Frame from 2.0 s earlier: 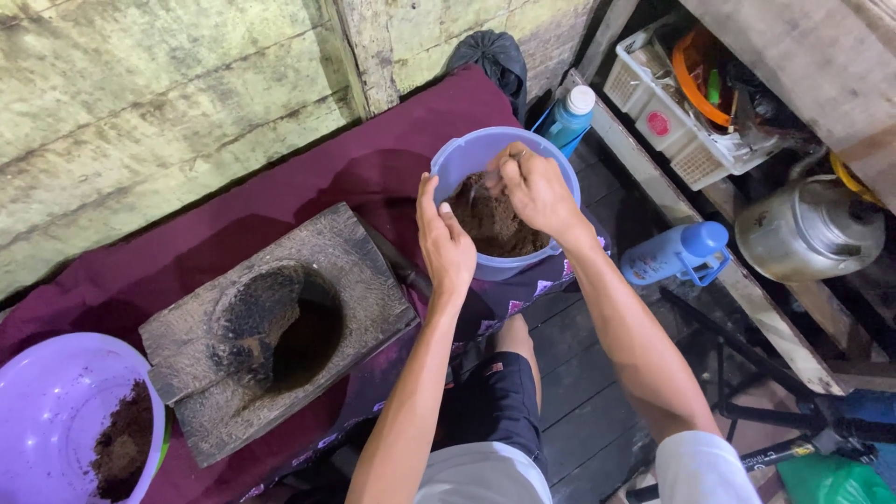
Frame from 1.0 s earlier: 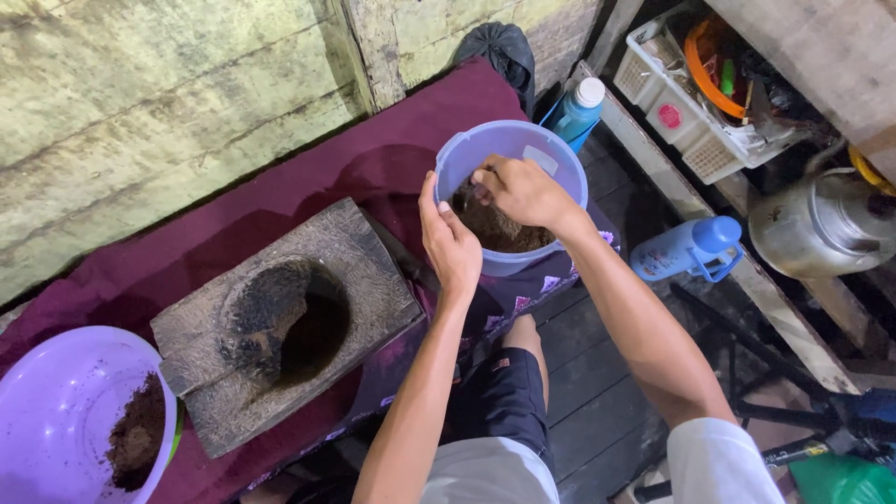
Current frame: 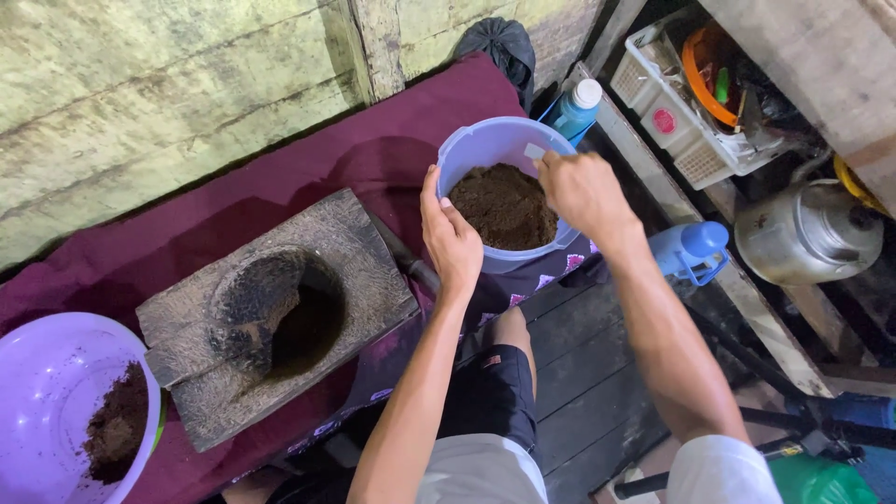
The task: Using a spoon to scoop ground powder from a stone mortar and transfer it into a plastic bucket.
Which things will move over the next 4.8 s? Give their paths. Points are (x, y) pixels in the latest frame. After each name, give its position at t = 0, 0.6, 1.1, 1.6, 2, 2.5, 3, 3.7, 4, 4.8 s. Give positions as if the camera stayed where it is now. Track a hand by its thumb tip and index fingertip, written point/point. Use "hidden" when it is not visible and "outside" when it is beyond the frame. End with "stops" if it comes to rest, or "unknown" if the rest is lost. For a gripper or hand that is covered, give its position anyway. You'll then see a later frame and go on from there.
metal spoon: (536, 169) (535, 174) (540, 214) (548, 223) (547, 224) (547, 218) (560, 188) (576, 179) (553, 175) (304, 278)
left hand: (441, 199)/(437, 167) (441, 201)/(437, 166) (441, 199)/(436, 166) (441, 202)/(435, 168) (441, 201)/(436, 168) (441, 202)/(437, 169) (445, 198)/(436, 171) (461, 153)/(492, 139) (439, 157)/(478, 142) (170, 296)/(176, 269)
right hand: (538, 170)/(547, 175) (546, 165)/(546, 176) (550, 198)/(548, 218) (581, 195)/(559, 226) (580, 191)/(555, 219) (584, 184)/(558, 210) (616, 149)/(580, 176) (641, 136)/(600, 163) (617, 126)/(579, 157) (322, 232)/(318, 261)

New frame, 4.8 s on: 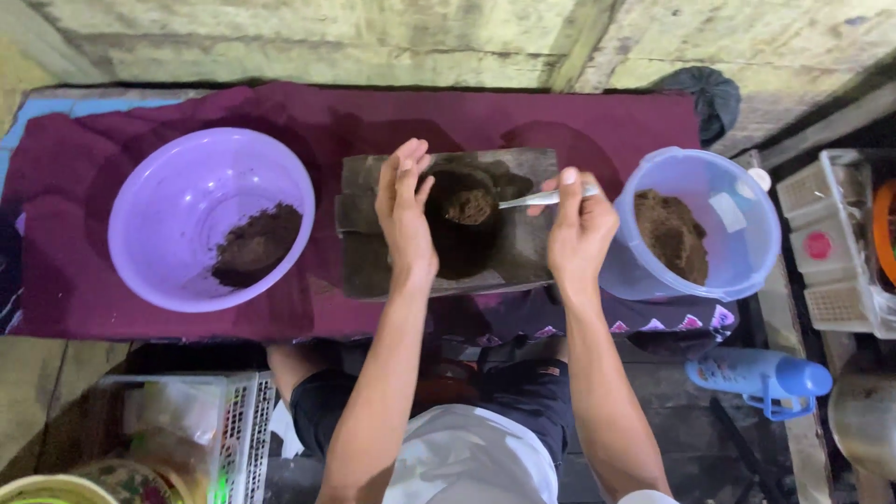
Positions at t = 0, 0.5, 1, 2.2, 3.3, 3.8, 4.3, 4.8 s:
metal spoon: (522, 202) (476, 197) (478, 243) (718, 215) (725, 220) (727, 257) (720, 268) (739, 270)
left hand: (409, 161)/(415, 142) (374, 186)/(382, 173) (376, 188)/(383, 172) (659, 201)/(680, 169) (638, 207)/(653, 163) stops
right hand: (569, 171)/(539, 194) (497, 230)/(489, 220) (500, 247)/(493, 250) (728, 200)/(724, 205) (735, 221)/(729, 220) (747, 253)/(740, 263) (763, 271)/(736, 276) (792, 259)/(754, 285)

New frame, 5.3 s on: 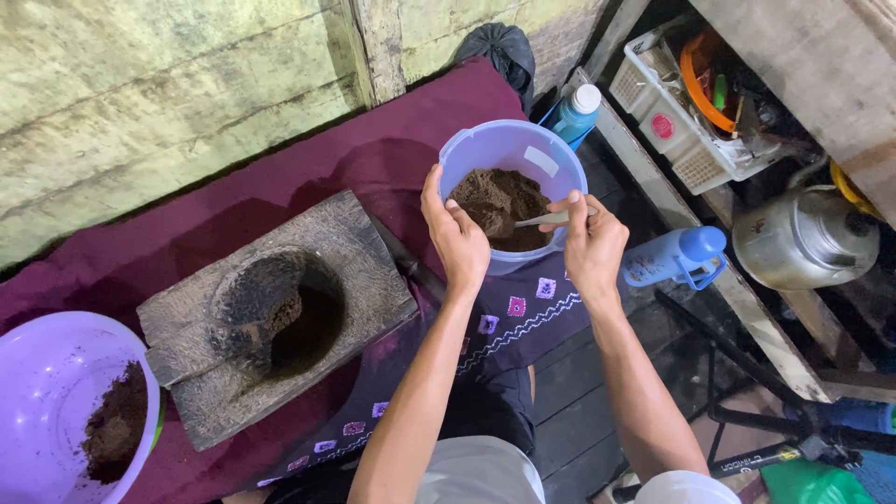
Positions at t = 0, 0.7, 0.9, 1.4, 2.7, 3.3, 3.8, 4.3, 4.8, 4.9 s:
metal spoon: (535, 221) (557, 199) (570, 190) (576, 182) (293, 284) (262, 304) (271, 321) (400, 249) (546, 159) (528, 162)
left hand: (448, 205)/(437, 166) (454, 199)/(441, 168) (461, 174)/(445, 149) (447, 146)/(488, 135) (162, 321)/(160, 298) (158, 340)/(160, 318) (156, 341)/(158, 319) (172, 341)/(169, 322) (461, 211)/(451, 180) (467, 207)/(452, 169)
right hand: (576, 194)/(548, 213) (615, 164)/(579, 186) (643, 154)/(601, 177) (647, 143)/(603, 170) (306, 254)/(304, 273) (280, 311)/(283, 309) (275, 320)/(279, 317) (457, 225)/(441, 235) (559, 168)/(554, 168) (545, 170)/(542, 172)

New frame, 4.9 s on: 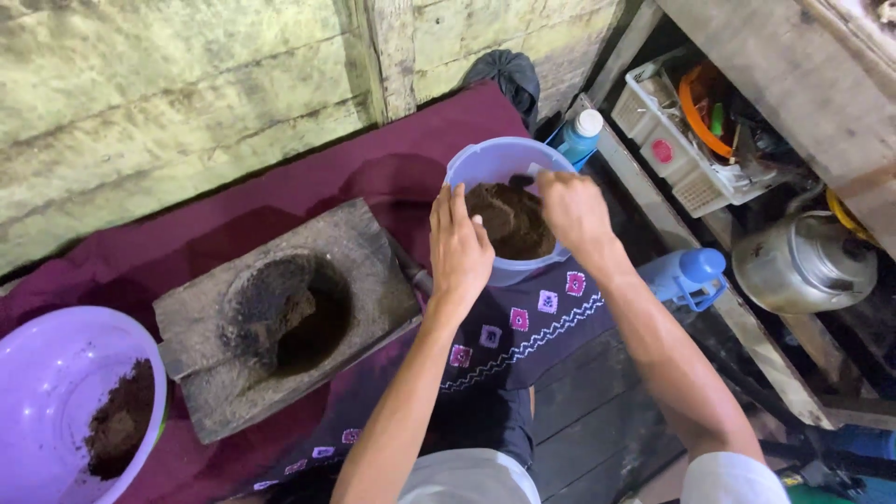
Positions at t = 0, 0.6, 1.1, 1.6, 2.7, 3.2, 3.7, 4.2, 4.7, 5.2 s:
metal spoon: (533, 179) (516, 204) (521, 183) (494, 190) (484, 199) (512, 179) (528, 202) (531, 201) (527, 209) (510, 237)
left hand: (474, 219)/(461, 183) (459, 223)/(448, 185) (457, 221)/(442, 187) stops
right hand: (549, 188)/(546, 189) (526, 196)/(528, 194) (541, 184)/(546, 187) (502, 191)/(506, 182) (483, 195)/(481, 191) (524, 175)/(524, 173) (547, 216)/(555, 218) (559, 205)/(560, 211) (557, 211)/(547, 208) (531, 242)/(531, 248)

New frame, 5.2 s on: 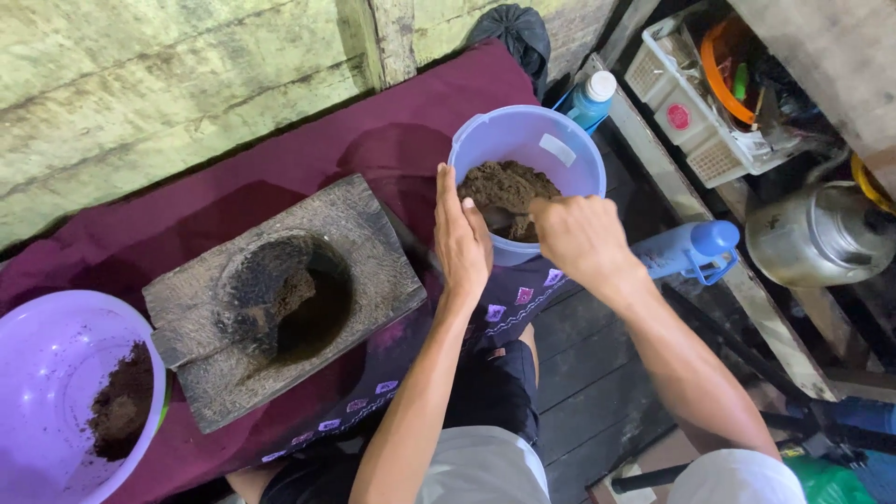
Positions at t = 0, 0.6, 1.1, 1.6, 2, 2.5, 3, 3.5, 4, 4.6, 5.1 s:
metal spoon: (524, 216) (531, 214) (542, 224) (551, 217) (569, 193) (581, 187) (573, 173) (507, 176) (347, 242) (282, 261) (312, 296)
left hand: (465, 200)/(448, 165) (465, 200)/(448, 164) (464, 200)/(449, 164) (467, 200)/(450, 166) (467, 166)/(461, 136) (462, 133)/(494, 120) (455, 134)/(495, 126) (392, 153)/(433, 133) (208, 252)/(232, 220) (151, 342)/(154, 316) (143, 343)/(150, 319)
right hand: (547, 221)/(547, 227) (548, 212)/(545, 218) (556, 221)/(549, 214) (563, 212)/(552, 209) (583, 186)/(576, 180) (597, 181)/(591, 175) (588, 165)/(582, 160) (530, 171)/(518, 167) (353, 232)/(350, 230) (325, 265)/(308, 264) (333, 291)/(326, 294)

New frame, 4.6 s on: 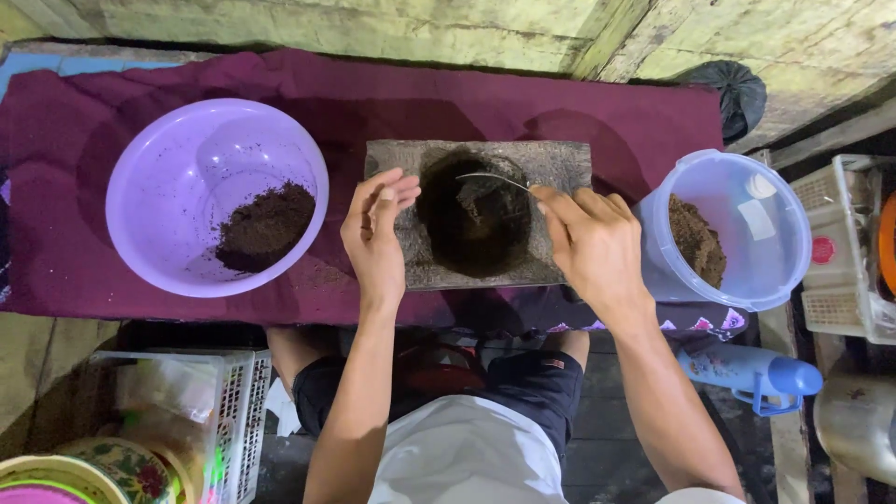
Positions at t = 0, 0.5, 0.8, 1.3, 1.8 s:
metal spoon: (515, 183) (492, 226) (494, 224) (493, 200) (665, 207)
left hand: (390, 190)/(401, 170) (389, 188)/(402, 171) (390, 189)/(404, 172) (391, 189)/(405, 171) (438, 185)/(447, 167)
right hand: (551, 206)/(536, 198) (515, 232)/(505, 231) (513, 224)/(505, 225) (514, 207)/(507, 206) (690, 233)/(682, 224)

